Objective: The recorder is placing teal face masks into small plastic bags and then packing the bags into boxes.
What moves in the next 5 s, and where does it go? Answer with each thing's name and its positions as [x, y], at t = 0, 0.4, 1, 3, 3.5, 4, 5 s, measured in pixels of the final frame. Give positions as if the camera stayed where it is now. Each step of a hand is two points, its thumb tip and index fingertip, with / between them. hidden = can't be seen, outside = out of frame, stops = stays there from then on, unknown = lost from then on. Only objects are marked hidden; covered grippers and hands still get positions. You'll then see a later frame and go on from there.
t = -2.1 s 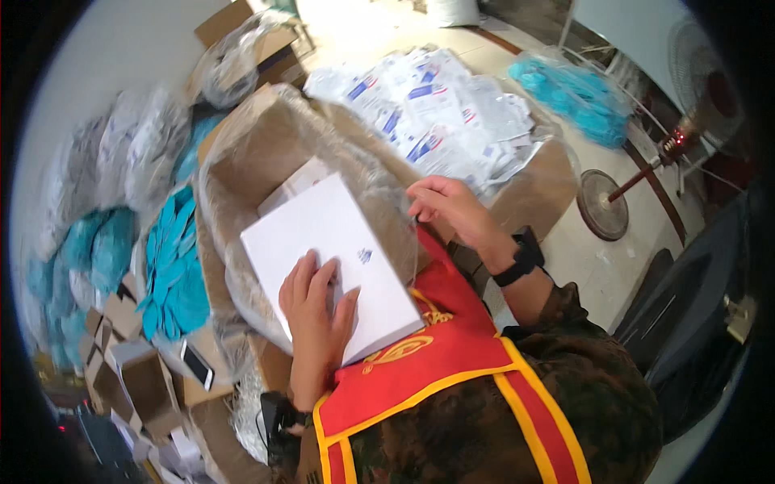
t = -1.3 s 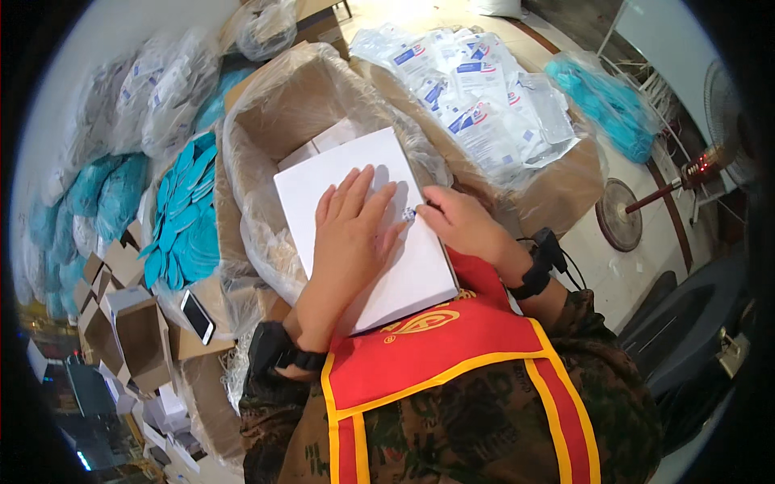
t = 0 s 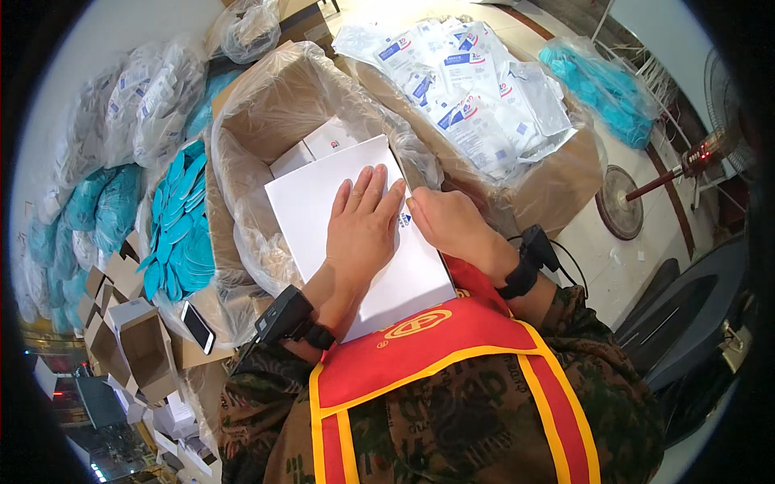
white cardboard mask box: [360, 240] [364, 236] [364, 236] [355, 243] [356, 241] [348, 239] [348, 219]
left hand: [394, 205]/[399, 184] [395, 213]/[403, 180] [393, 212]/[398, 180] [294, 277]/[283, 249] [303, 264]/[284, 239] [283, 246]/[261, 223] [294, 144]/[293, 147]
right hand: [412, 205]/[422, 204] [423, 203]/[430, 204] [424, 196]/[431, 198] [417, 206]/[430, 206] [402, 193]/[396, 160] [341, 125]/[346, 117] [396, 280]/[374, 243]

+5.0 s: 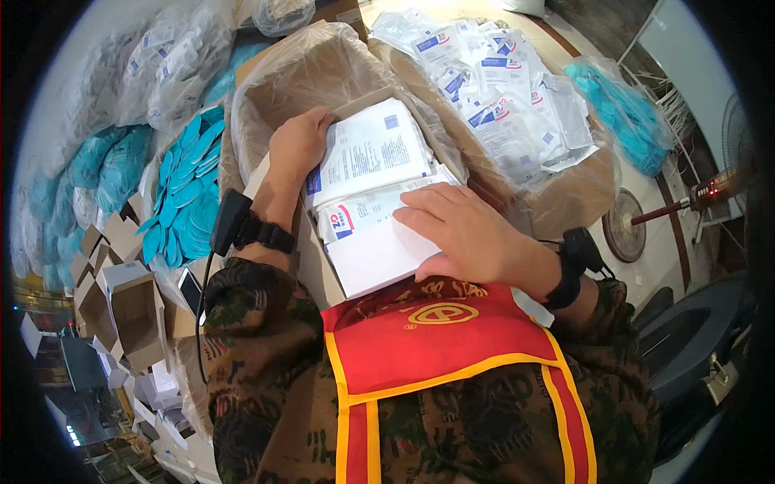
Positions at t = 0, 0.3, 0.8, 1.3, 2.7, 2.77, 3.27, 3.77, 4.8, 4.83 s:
white cardboard mask box: [378, 200] [375, 198] [383, 197] [382, 199] [379, 209] [377, 208] [373, 206] [387, 192] [387, 169] [386, 168]
pile of empty white pouches: [490, 97] [490, 97] [490, 97] [490, 97] [486, 113] [480, 114] [458, 113] [471, 111] [502, 97] [497, 98]
left hand: [328, 118]/[325, 121] [330, 117]/[327, 118] [325, 110]/[323, 111] [328, 114]/[323, 119] [301, 155]/[298, 150] [300, 157]/[295, 152] [285, 157]/[288, 155] [310, 153]/[315, 144] [319, 157]/[326, 141] [317, 158]/[324, 141]
right hand: [423, 267]/[408, 226] [421, 258]/[406, 231] [436, 325]/[432, 308] [407, 284]/[405, 274] [535, 166]/[531, 152] [534, 167]/[531, 155] [531, 151]/[532, 143] [552, 164]/[552, 160] [452, 128]/[436, 111] [450, 131]/[434, 116]

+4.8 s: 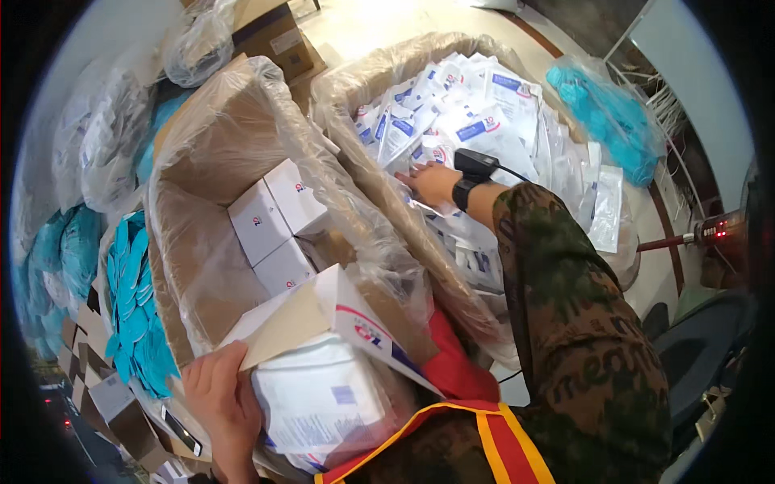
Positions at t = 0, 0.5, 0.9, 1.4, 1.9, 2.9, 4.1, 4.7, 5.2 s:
white cardboard mask box: [329, 369] [335, 341] [329, 370] [343, 395] [342, 392] [335, 369] [333, 376] [335, 373] [335, 365]
pile of empty white pouches: [482, 148] [492, 173] [497, 150] [536, 202] [496, 170] [474, 168] [485, 151] [480, 156] [465, 176]
left hand: [240, 373]/[240, 351] [228, 366]/[239, 340] [238, 362]/[239, 344] [251, 357]/[251, 345] [250, 358]/[251, 346] [238, 378]/[243, 356] [229, 373]/[228, 357] [234, 370]/[233, 357] [224, 386]/[219, 369]
right hand: [421, 199]/[399, 177] [407, 200]/[399, 187] [411, 191]/[409, 186] [555, 233]/[547, 206] [468, 239]/[452, 189] [445, 230]/[431, 204] [441, 215]/[440, 205] [472, 173]/[474, 136] [458, 177]/[465, 155]

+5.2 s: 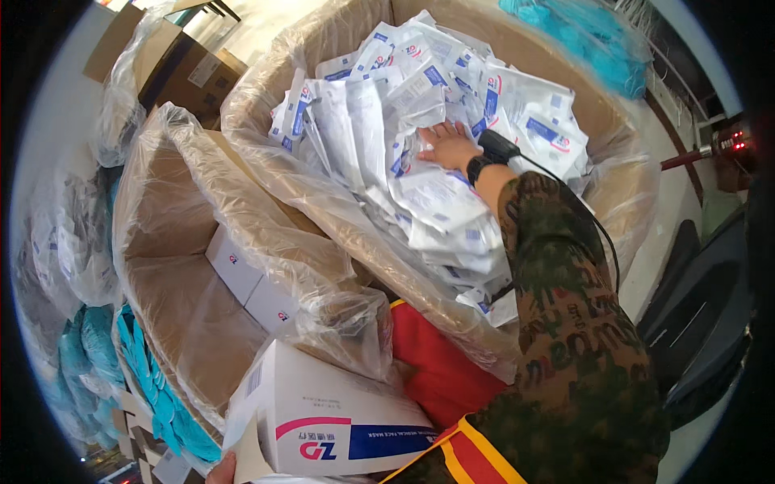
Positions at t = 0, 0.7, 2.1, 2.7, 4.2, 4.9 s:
white cardboard mask box: [329, 423] [322, 427] [330, 439] [332, 447] [339, 462] [332, 428]
pile of empty white pouches: [430, 151] [434, 140] [436, 138] [438, 142] [443, 204] [443, 204]
left hand: [235, 471]/[227, 457] [235, 454]/[226, 445] [237, 457]/[233, 445] [240, 454]/[234, 445] [234, 439]/[234, 432] [239, 478]/[240, 475]
right hand: [421, 156]/[422, 127] [417, 144]/[418, 108] [524, 250]/[527, 231] [538, 224]/[545, 212] [403, 475]/[383, 443] [305, 321]/[299, 315]

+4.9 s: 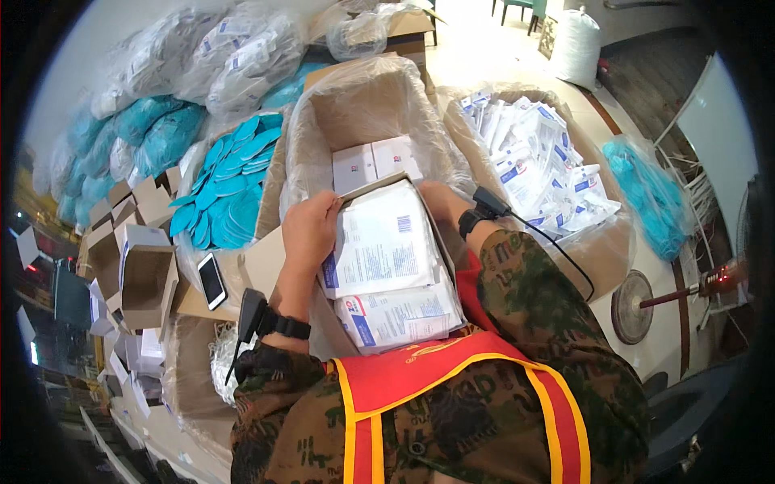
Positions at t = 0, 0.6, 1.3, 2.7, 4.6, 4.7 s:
white cardboard mask box: [385, 266] [404, 262] [392, 255] stops
left hand: [338, 202]/[333, 206] [370, 181]/[364, 184] [297, 177]/[311, 173] [503, 395]/[499, 390] [510, 400]/[503, 388] [510, 401]/[503, 389]
right hand: [420, 203]/[415, 201] [450, 232]/[444, 223] [414, 276]/[405, 262] [349, 339]/[326, 350] [348, 357]/[330, 357] [351, 357]/[334, 359]

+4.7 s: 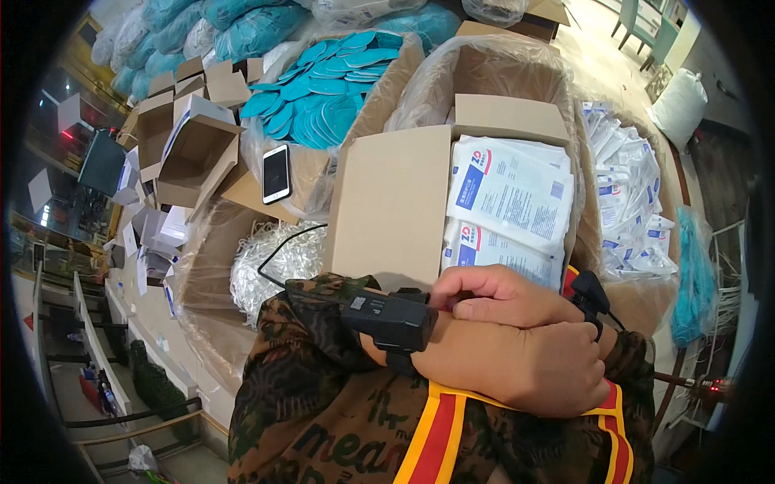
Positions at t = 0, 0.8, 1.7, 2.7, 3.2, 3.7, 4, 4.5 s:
white printed mask pouch: [511, 191] [511, 191] [518, 234] [529, 274] [510, 265] [541, 278] [529, 271] [582, 284]
teal face mask: hidden hidden hidden hidden [473, 237] [541, 231] [512, 229] [383, 119]
left hand: [575, 397]/[575, 383] [555, 364]/[558, 357] [495, 172]/[493, 165] [503, 197]/[495, 207] [479, 163]/[470, 178] [474, 207]/[479, 190] [479, 235]/[489, 203] [315, 141]/[312, 129]
right hand: [457, 310]/[429, 306] [503, 270]/[501, 266] [534, 196]/[533, 184] [515, 235]/[508, 224] [497, 296]/[498, 290] [546, 254]/[563, 252] [529, 262]/[540, 259] [604, 242]/[605, 235]

